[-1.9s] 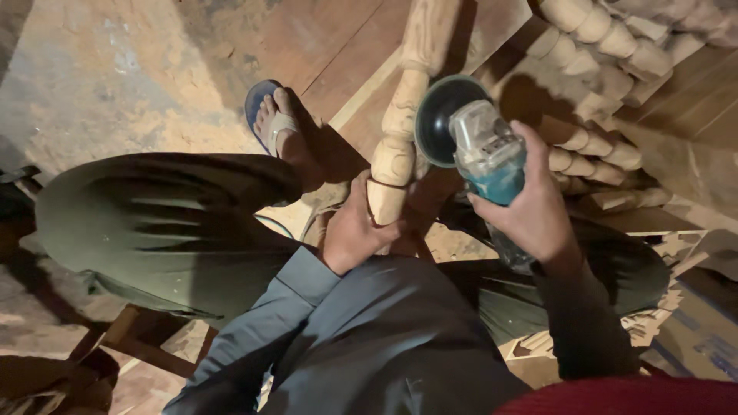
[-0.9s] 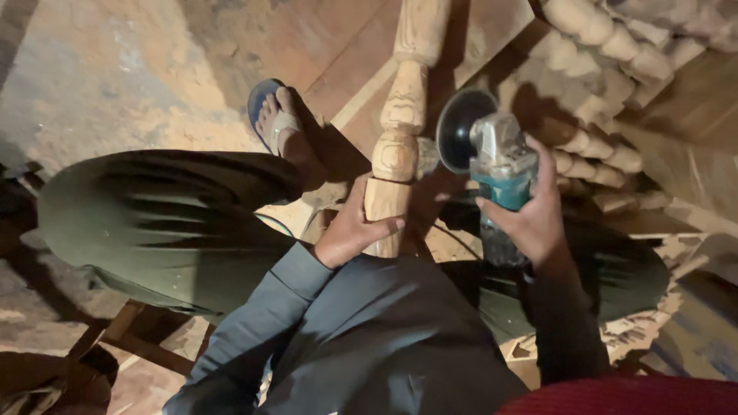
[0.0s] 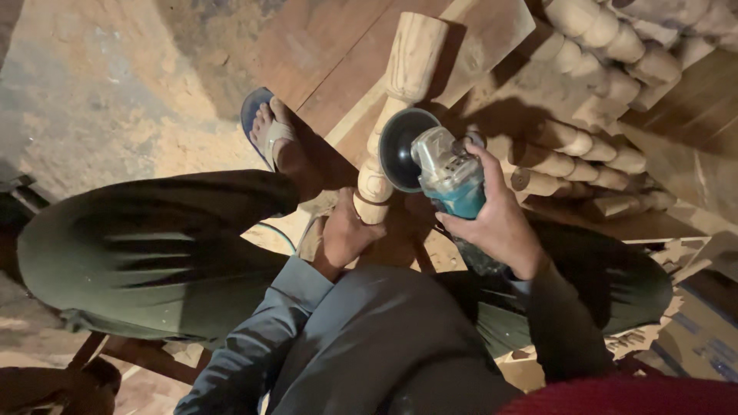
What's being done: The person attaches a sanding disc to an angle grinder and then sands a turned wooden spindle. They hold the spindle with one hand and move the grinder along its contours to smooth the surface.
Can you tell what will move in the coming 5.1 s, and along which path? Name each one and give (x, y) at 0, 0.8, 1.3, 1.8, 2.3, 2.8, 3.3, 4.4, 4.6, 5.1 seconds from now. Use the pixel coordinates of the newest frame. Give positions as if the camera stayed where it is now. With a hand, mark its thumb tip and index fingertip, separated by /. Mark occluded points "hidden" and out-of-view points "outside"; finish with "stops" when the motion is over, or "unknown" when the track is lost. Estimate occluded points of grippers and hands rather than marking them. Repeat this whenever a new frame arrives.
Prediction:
teal angle grinder with black sanding disc: (450, 181) (459, 179) (455, 181) (457, 182) (488, 194) (503, 215) (486, 183) (485, 184) (497, 183) (471, 167)
turned wooden spindle: (385, 133) (387, 136) (384, 134) (384, 134) (384, 131) (393, 131) (396, 149) (384, 144) (389, 145) (391, 152)
left hand: (387, 224)/(364, 191) (392, 230)/(377, 196) (388, 228)/(368, 199) (392, 231)/(373, 199) (385, 227)/(386, 194) (385, 255)/(377, 210) (395, 278)/(359, 195) (372, 262)/(371, 194) (378, 270)/(369, 194) (400, 287)/(358, 198)
right hand: (439, 216)/(468, 142) (447, 212)/(478, 147) (445, 219)/(477, 147) (446, 217)/(478, 148) (474, 224)/(503, 170) (486, 242)/(524, 179) (462, 221)/(526, 155) (456, 213)/(520, 154) (466, 210)/(534, 153) (450, 204)/(512, 148)

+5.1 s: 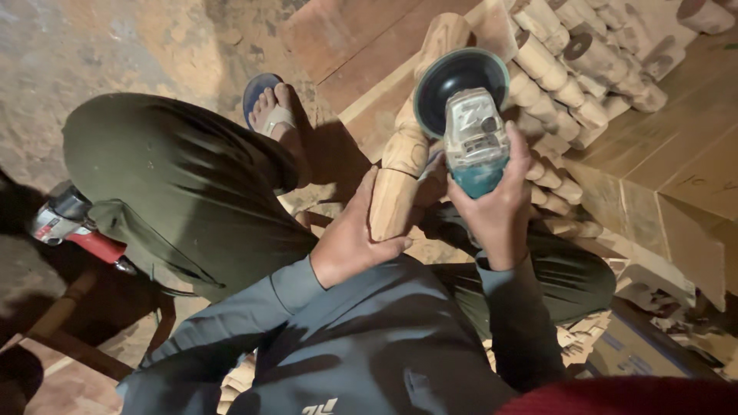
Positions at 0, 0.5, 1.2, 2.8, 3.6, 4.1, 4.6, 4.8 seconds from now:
teal angle grinder with black sanding disc: (475, 141) (461, 141) (477, 163) (464, 189) (466, 192) (465, 186) (482, 185) (499, 179)
left hand: (405, 246)/(370, 164) (407, 248)/(371, 163) (396, 226)/(376, 160) unknown
right hand: (452, 177)/(512, 124) (445, 178)/(499, 126) (450, 193)/(511, 154) (456, 236)/(502, 159) (454, 227)/(499, 153) (455, 231)/(502, 156) (472, 228)/(521, 159) (482, 225)/(532, 155)

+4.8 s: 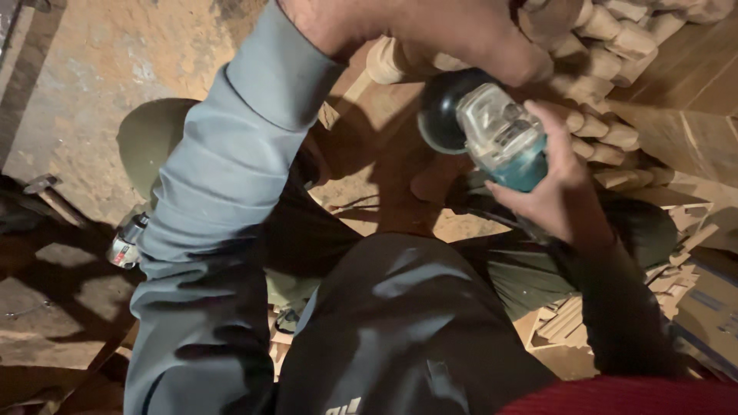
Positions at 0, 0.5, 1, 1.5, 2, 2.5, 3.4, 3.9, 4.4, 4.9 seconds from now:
teal angle grinder with black sanding disc: (500, 138) (535, 172) (553, 172) (507, 150) (461, 113) (435, 106) (462, 109) (454, 105) (476, 122) (448, 102)
turned wooden spindle: (467, 44) (453, 12) (403, 72) (378, 122) (387, 108) stops
left hand: (525, 67)/(505, 47) (466, 63)/outside (425, 110)/(406, 71) (398, 212)/(391, 185) (399, 220)/(365, 168) (403, 220)/(371, 171) (404, 218)/(376, 170) (402, 218)/(374, 170) (405, 217)/(385, 172) (405, 218)/(388, 173)
right hand: (492, 191)/(532, 105) (512, 198)/(566, 149) (528, 192)/(577, 146) (489, 175)/(532, 113) (448, 153)/(492, 81) (430, 145)/(463, 77) (447, 147)/(494, 76) (439, 142)/(484, 68) (455, 147)/(501, 88) (433, 142)/(479, 69)

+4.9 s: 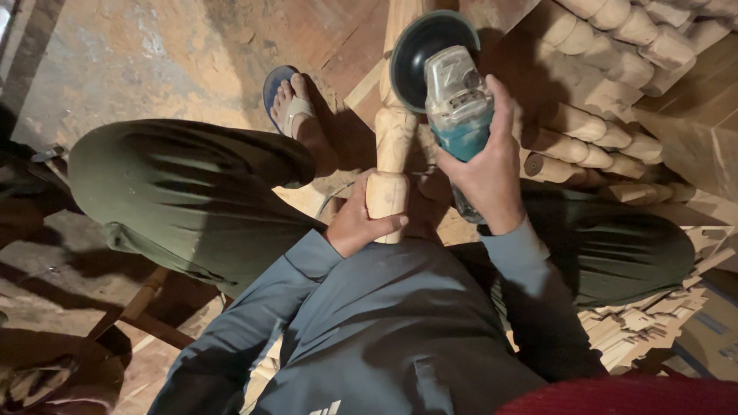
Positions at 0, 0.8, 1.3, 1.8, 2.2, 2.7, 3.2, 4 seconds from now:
teal angle grinder with black sanding disc: (457, 106) (484, 132) (461, 112) (477, 135) (473, 119) (475, 123) (480, 136) (476, 138)
left hand: (403, 222)/(389, 173) (398, 209)/(376, 168) (396, 209)/(376, 166) (399, 209)/(383, 169) (399, 208)/(376, 161) (398, 207)/(377, 162) (397, 209)/(377, 165) (399, 211)/(384, 170)
right hand: (437, 146)/(493, 75) (463, 163)/(516, 96) (447, 153)/(492, 78) (459, 157)/(501, 100) (454, 156)/(504, 86) (457, 154)/(503, 87) (461, 164)/(507, 102) (459, 162)/(497, 105)

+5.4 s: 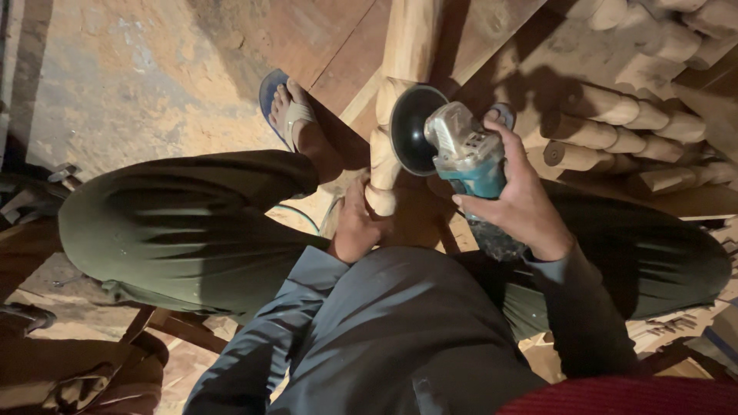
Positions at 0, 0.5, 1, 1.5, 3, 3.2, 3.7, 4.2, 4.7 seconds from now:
teal angle grinder with black sanding disc: (467, 161) (488, 160) (468, 152) (488, 152) (471, 154) (475, 153) (474, 157) (473, 159) (472, 150)
left hand: (390, 219)/(371, 172) (399, 226)/(384, 177) (392, 221)/(372, 171) (402, 225)/(390, 183) (392, 208)/(376, 167) (391, 218)/(379, 177) stops
right hand: (458, 202)/(484, 122) (471, 202)/(511, 129) (458, 193)/(497, 115) (474, 187)/(511, 121) (468, 192)/(484, 109) (473, 190)/(489, 115) (469, 202)/(495, 125) (465, 201)/(495, 127) (465, 194)/(499, 117)

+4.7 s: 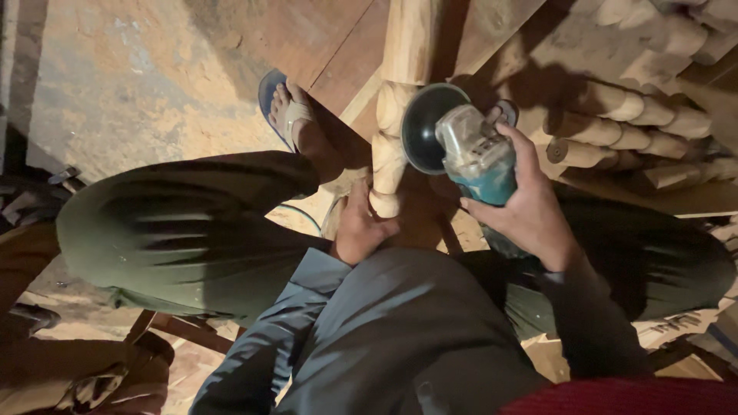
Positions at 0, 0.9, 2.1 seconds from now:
teal angle grinder with black sanding disc: (474, 159) (462, 165) (495, 124)
right hand: (466, 204)/(502, 125) (457, 211)/(490, 131) (476, 160)/(524, 84)

